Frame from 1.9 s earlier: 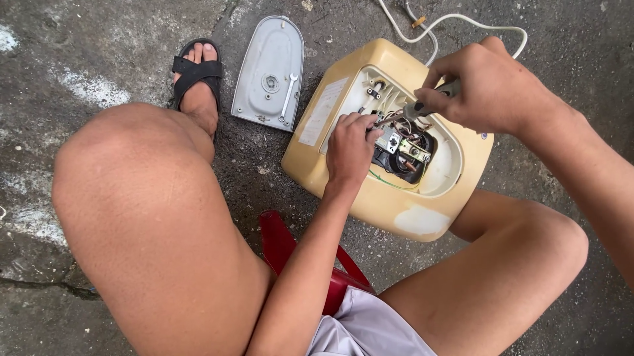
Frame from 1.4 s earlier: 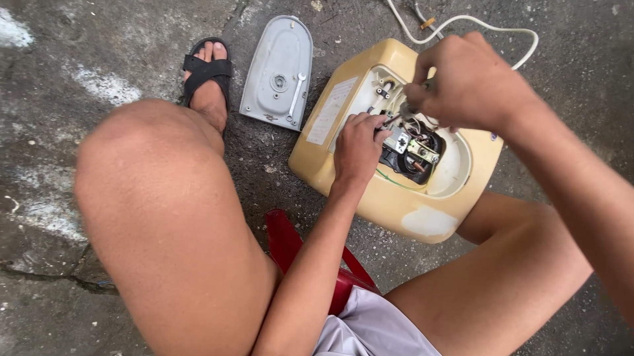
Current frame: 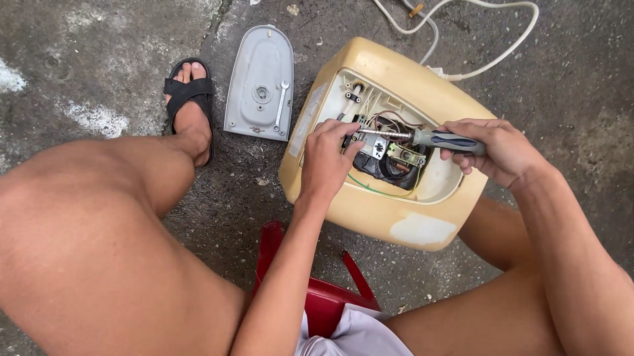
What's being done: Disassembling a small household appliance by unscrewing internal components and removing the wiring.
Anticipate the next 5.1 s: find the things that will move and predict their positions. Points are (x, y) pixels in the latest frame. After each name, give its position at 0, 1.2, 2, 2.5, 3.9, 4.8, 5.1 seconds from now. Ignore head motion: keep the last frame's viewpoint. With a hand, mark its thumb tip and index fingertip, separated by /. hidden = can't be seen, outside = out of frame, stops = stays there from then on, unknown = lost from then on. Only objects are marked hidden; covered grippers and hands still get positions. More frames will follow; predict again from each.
gray and navy screwdriver handle: (451, 141) (497, 140) (540, 119) (529, 134) (466, 123) (429, 115) (417, 103)
metal screwdriver shaft: (383, 133) (449, 65) (439, 127) (389, 126) (391, 112) hidden hidden
left hand: (361, 147)/(360, 125) outside (462, 150)/(457, 132) (443, 147)/(449, 119) (384, 120)/(383, 119) (378, 137)/(375, 130) (376, 139)/(375, 130)
right hand: (448, 127)/(437, 137) (521, 123)/(483, 125) (542, 131)/(553, 106) (523, 148)/(537, 121) (461, 111)/(473, 109) (401, 108)/(432, 109) (385, 106)/(426, 115)

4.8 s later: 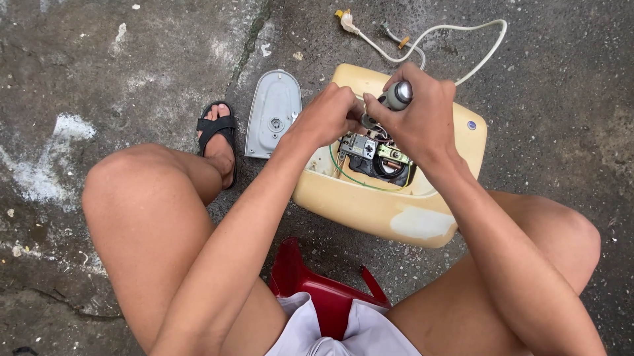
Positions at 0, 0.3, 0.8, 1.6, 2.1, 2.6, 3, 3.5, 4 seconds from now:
gray and navy screwdriver handle: (388, 102) (380, 95) (380, 102) (385, 96) (377, 97) (380, 108) (379, 103) (406, 103) (387, 114)
metal screwdriver shaft: hidden hidden hidden hidden hidden hidden (347, 138) (363, 133) hidden
left hand: (360, 133)/(357, 127) (358, 134)/(357, 126) (362, 137)/(362, 129) (361, 132)/(356, 121) (359, 134)/(352, 120) (331, 125)/(343, 124) (333, 126)/(340, 121) (352, 140)/(346, 139) (341, 144)/(341, 146)
right hand: (366, 100)/(390, 96) (355, 101)/(389, 104) (360, 120)/(384, 114) (362, 107)/(392, 113) (358, 110)/(386, 109) (361, 120)/(385, 109) (356, 122)/(379, 105) (380, 94)/(403, 117) (363, 103)/(395, 132)

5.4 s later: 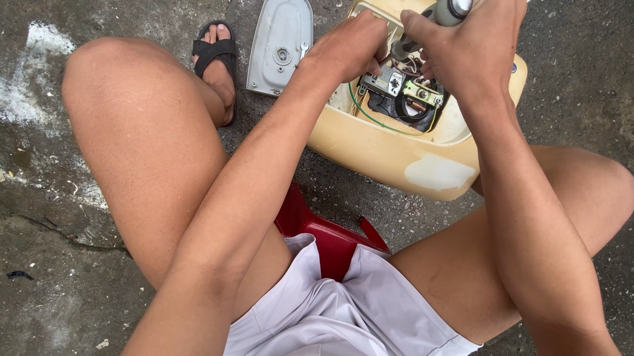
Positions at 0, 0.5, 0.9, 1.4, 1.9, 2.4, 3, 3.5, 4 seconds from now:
gray and navy screwdriver handle: (434, 22) (434, 21) (432, 24) (432, 27) (437, 22) (432, 27) (427, 42) (426, 28) (434, 33)
left hand: (367, 75)/(374, 65) (366, 72)/(377, 61) (363, 71)/(376, 61) (361, 65)/(377, 61) (365, 69)/(374, 59) (347, 64)/(356, 60) (374, 88)/(365, 77) (380, 78)/(371, 70) (379, 77)/(372, 71)
right hand: (412, 12)/(444, 34) (418, 14)/(453, 25) (416, 13)/(450, 25) (411, 14)/(450, 34) (414, 13)/(454, 28) (398, 25)/(425, 44) (385, 44)/(411, 55) (390, 22)/(414, 58) (392, 44)/(422, 54)

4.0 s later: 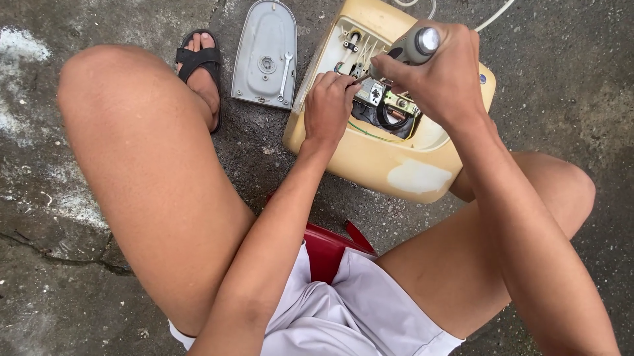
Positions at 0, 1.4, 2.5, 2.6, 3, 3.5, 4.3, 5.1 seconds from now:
gray and navy screwdriver handle: (408, 50) (561, 72) (618, 70) (567, 82) (493, 94) (484, 95) (478, 104) (477, 110)
metal screwdriver shaft: (361, 79) (461, 59) outside outside outside outside outside (471, 42)
left hand: (360, 88)/(353, 82) (459, 65)/(458, 56) outside outside outside outside (505, 38)/(529, 3) (478, 44)/(470, 35)
right hand: (370, 60)/(398, 69) (565, 49)/(544, 65) outside/(614, 63) (578, 83)/(558, 63) (517, 89)/(486, 73) (496, 94)/(487, 75) (482, 102)/(460, 80) (464, 102)/(466, 69)

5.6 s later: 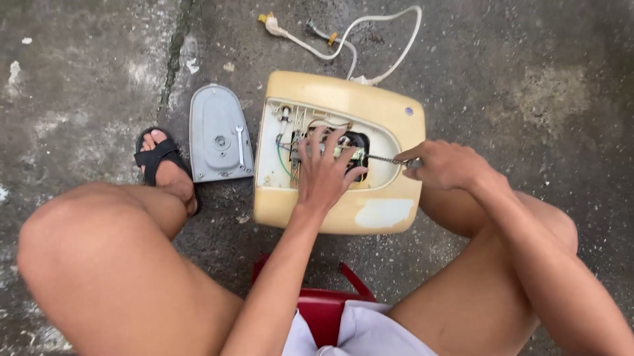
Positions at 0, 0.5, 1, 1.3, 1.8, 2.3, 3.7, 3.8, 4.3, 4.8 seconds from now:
gray and navy screwdriver handle: (420, 163) (413, 162) (412, 138) (412, 145) (388, 144) (380, 139) (399, 151) (399, 150) (385, 143) (392, 149)
metal screwdriver shaft: (382, 159) (377, 160) (373, 158) (371, 157) (366, 154) (361, 150) (370, 155) (370, 155) (360, 155) (364, 155)
left hand: (365, 168)/(350, 153) (363, 167)/(348, 153) (363, 167)/(356, 160) (358, 154)/(357, 159) (361, 154)/(358, 159) (364, 155)/(358, 157) (368, 157)/(360, 156) (368, 156)/(360, 156) (366, 152)/(358, 156) (363, 158)/(358, 161)
right hand: (405, 170)/(396, 158) (404, 166)/(396, 159) (377, 152)/(383, 159) (383, 169)/(376, 165) (389, 146)/(387, 133) (373, 142)/(375, 143) (400, 157)/(413, 157) (399, 156)/(410, 153) (364, 142)/(369, 131) (378, 153)/(407, 159)

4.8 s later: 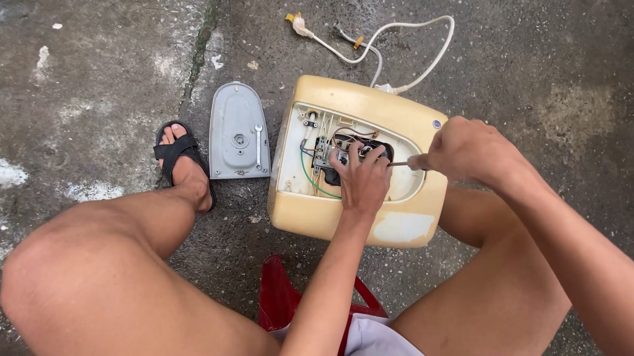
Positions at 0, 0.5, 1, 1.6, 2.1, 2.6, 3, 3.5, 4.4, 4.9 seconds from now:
right hand: (412, 163)/(443, 172) (426, 159)/(427, 160) (428, 159)/(427, 157) (425, 160)/(432, 163) (424, 160)/(444, 169) (427, 168)/(441, 167) (425, 153)/(429, 145) (429, 154)/(429, 149) (438, 166)/(436, 159) (430, 158)/(431, 158)

